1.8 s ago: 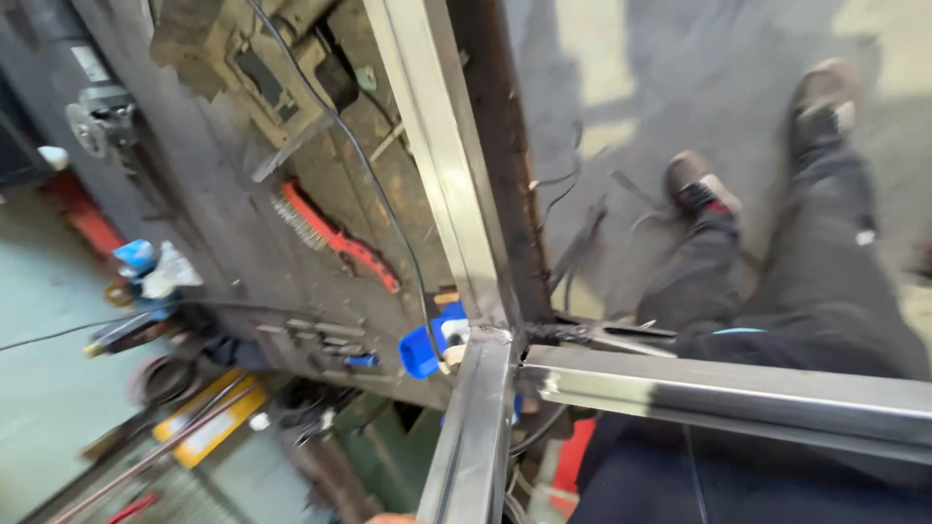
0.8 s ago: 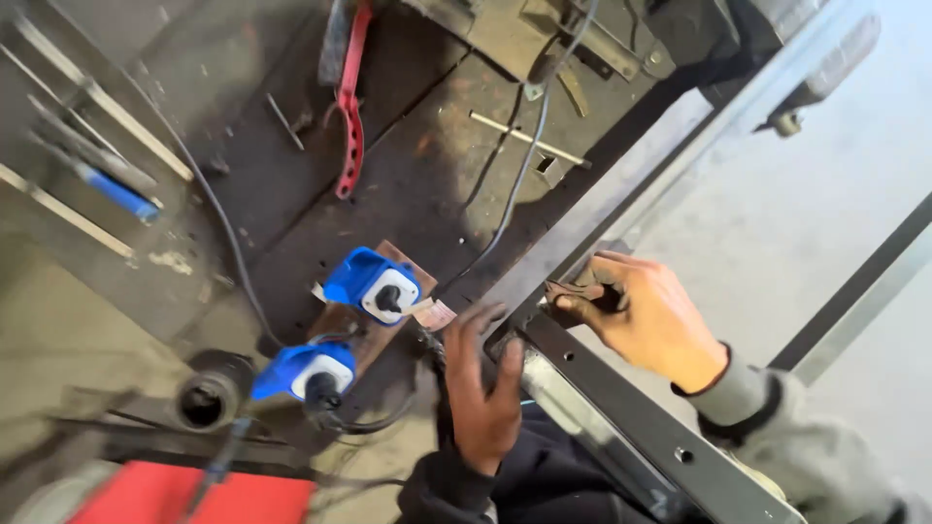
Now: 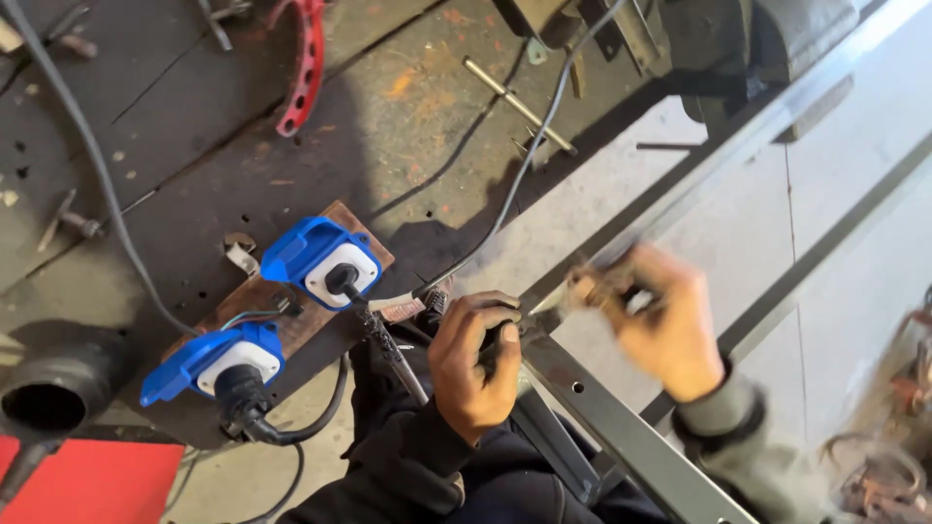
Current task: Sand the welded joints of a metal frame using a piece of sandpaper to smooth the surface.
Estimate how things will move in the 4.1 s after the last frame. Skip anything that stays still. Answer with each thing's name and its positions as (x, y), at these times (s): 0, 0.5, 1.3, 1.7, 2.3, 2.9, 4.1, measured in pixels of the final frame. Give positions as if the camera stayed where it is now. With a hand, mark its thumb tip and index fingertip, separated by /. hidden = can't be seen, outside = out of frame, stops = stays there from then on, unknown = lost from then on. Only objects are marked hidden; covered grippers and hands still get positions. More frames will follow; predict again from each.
reddish-brown piece of sandpaper: (600, 285) (753, 300) outside (731, 449) (714, 363) (674, 275) (709, 227)
left hand: (516, 335)/(518, 320) (507, 353)/(523, 337) outside (716, 446)/(707, 424) (696, 344)/(664, 332) (696, 263)/(664, 271) (727, 218)/(701, 215)
right hand: (570, 293)/(599, 305) (737, 294)/(763, 311) outside/(700, 509) (744, 467)/(746, 444) (749, 377)/(740, 359) (869, 177)/(870, 167) (870, 87)/(877, 80)

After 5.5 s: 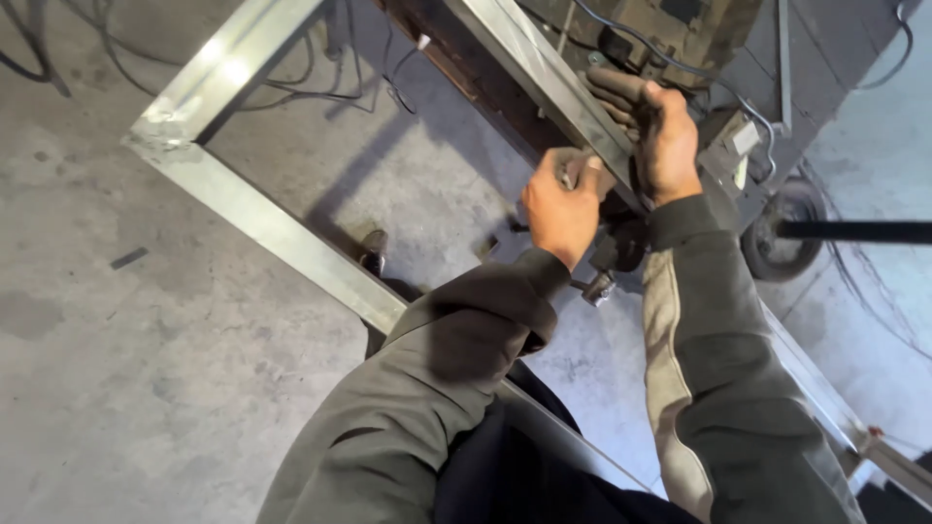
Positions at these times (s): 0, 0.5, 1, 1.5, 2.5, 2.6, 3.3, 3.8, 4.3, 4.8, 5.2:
reddish-brown piece of sandpaper: (585, 172) (566, 151) (559, 164) (549, 150) (552, 164) (553, 154) (554, 153) (554, 172) (561, 162) (583, 185) (585, 183)
left hand: (583, 156)/(569, 153) (586, 155)/(573, 160) (575, 156)/(563, 159) (560, 144)/(541, 131) (565, 144)/(553, 158) (546, 142)/(535, 160) (559, 132)/(628, 115) (560, 139)/(618, 111) (573, 132)/(616, 99) (580, 153)/(629, 116) (595, 159)/(630, 123)
right hand: (656, 89)/(597, 78) (661, 91)/(602, 76) (658, 96)/(602, 78) (599, 194)/(590, 187) (582, 161)/(568, 163) (575, 153)/(563, 151) (567, 155)/(564, 149) (562, 162)/(556, 156) (562, 150)/(556, 140) (574, 164)/(561, 160) (580, 170)/(566, 160)

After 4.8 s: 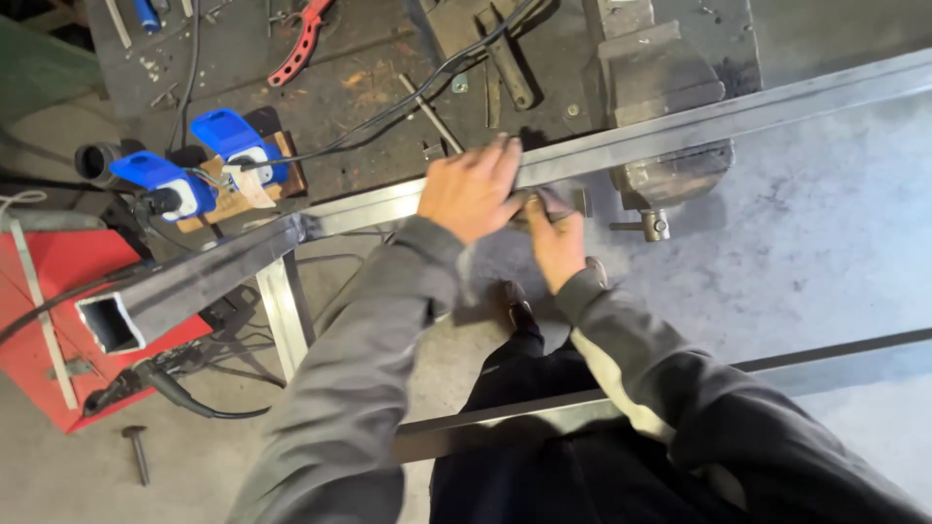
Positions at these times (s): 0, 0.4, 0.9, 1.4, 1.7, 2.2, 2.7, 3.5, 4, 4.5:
reddish-brown piece of sandpaper: (542, 205) (543, 200) (603, 182) (564, 195) (532, 214) (471, 218) (417, 231) (369, 398) (413, 392) (458, 396)
left hand: (514, 193)/(510, 141) (525, 191)/(514, 147) (578, 175)/(558, 153) (568, 186)/(559, 139) (524, 193)/(529, 135) (464, 201)/(444, 154) (403, 220)/(382, 178) (371, 430)/(381, 404) (438, 417)/(440, 381) (463, 418)/(473, 413)
right hand: (520, 201)/(509, 211) (529, 197)/(514, 203) (578, 181)/(567, 175) (554, 191)/(543, 187) (514, 210)/(502, 213) (461, 216)/(450, 214) (409, 240)/(407, 253) (633, 399)/(610, 369) unknown

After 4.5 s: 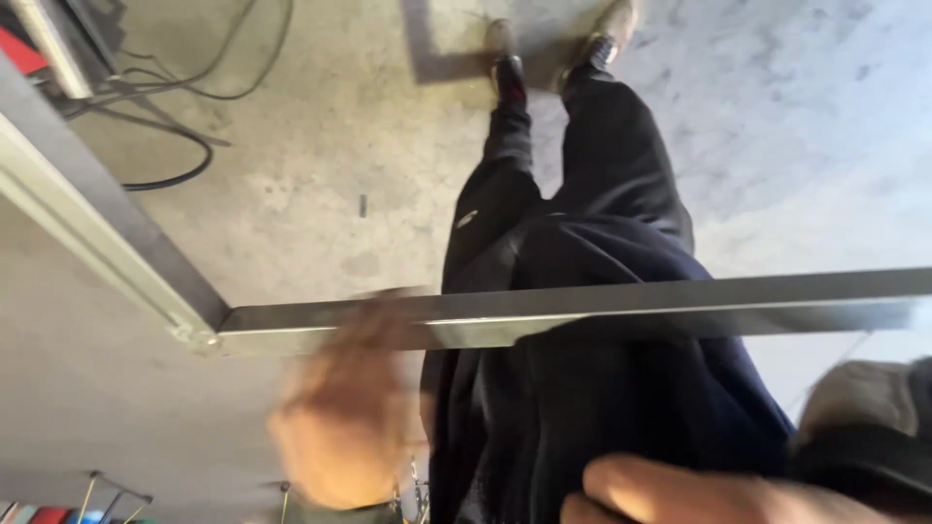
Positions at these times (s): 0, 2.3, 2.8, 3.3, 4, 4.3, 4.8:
reddish-brown piece of sandpaper: (390, 320) (675, 323) (750, 304) (793, 278) outside outside hidden
left hand: (398, 369)/(416, 344) (583, 352)/(543, 335) (690, 330)/(614, 300) (835, 324)/(847, 281) (878, 299)/(909, 294) (837, 307)/(858, 287) outside

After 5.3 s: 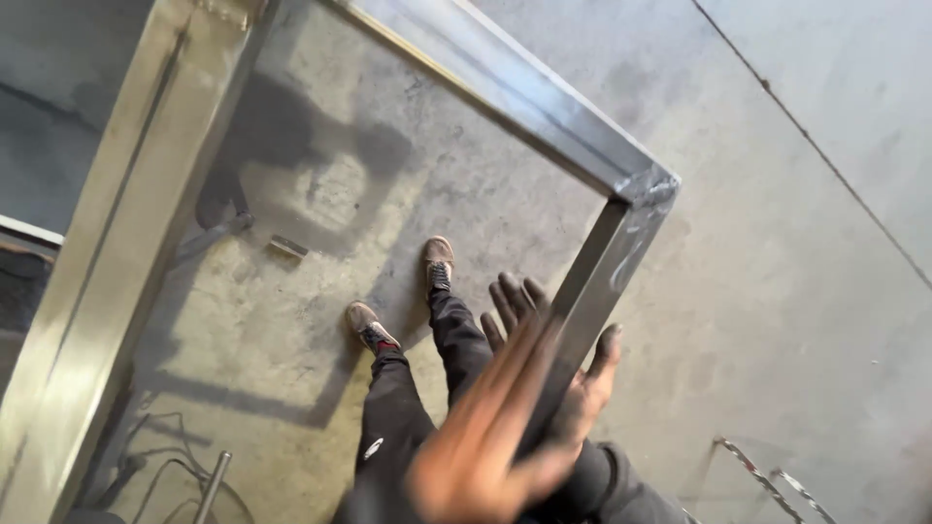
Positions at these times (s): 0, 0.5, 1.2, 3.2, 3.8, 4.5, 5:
reddish-brown piece of sandpaper: hidden hidden (659, 407) (715, 175) (727, 193) (623, 207) (668, 168)
left hand: (575, 463)/(554, 339) (575, 444)/(550, 353) (615, 435)/(596, 424) (490, 363)/(472, 346) (509, 356)/(480, 338) (502, 365)/(477, 343) (496, 374)/(470, 352)
right hand: (618, 339)/(530, 286) (567, 296)/(486, 259) (752, 410)/(652, 366) (717, 129)/(693, 162) (758, 125)/(701, 84) (677, 157)/(609, 143) (727, 126)/(658, 98)

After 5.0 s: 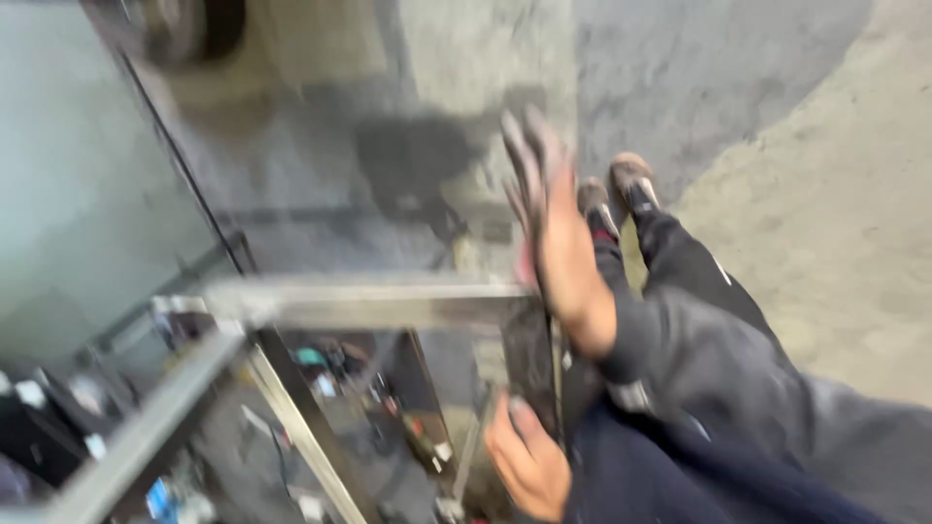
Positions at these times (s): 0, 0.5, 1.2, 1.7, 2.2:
reddish-brown piece of sandpaper: (526, 265) (527, 249) (551, 350) (560, 303) (552, 346)
left hand: (532, 411)/(507, 397) (526, 401)/(504, 386) (528, 402)/(506, 386) (460, 452)/(476, 441) (519, 405)/(540, 394)
right hand: (566, 196)/(532, 148) (574, 165)/(526, 119) (577, 251)/(532, 205) (552, 324)/(550, 308) (536, 300)/(519, 317)

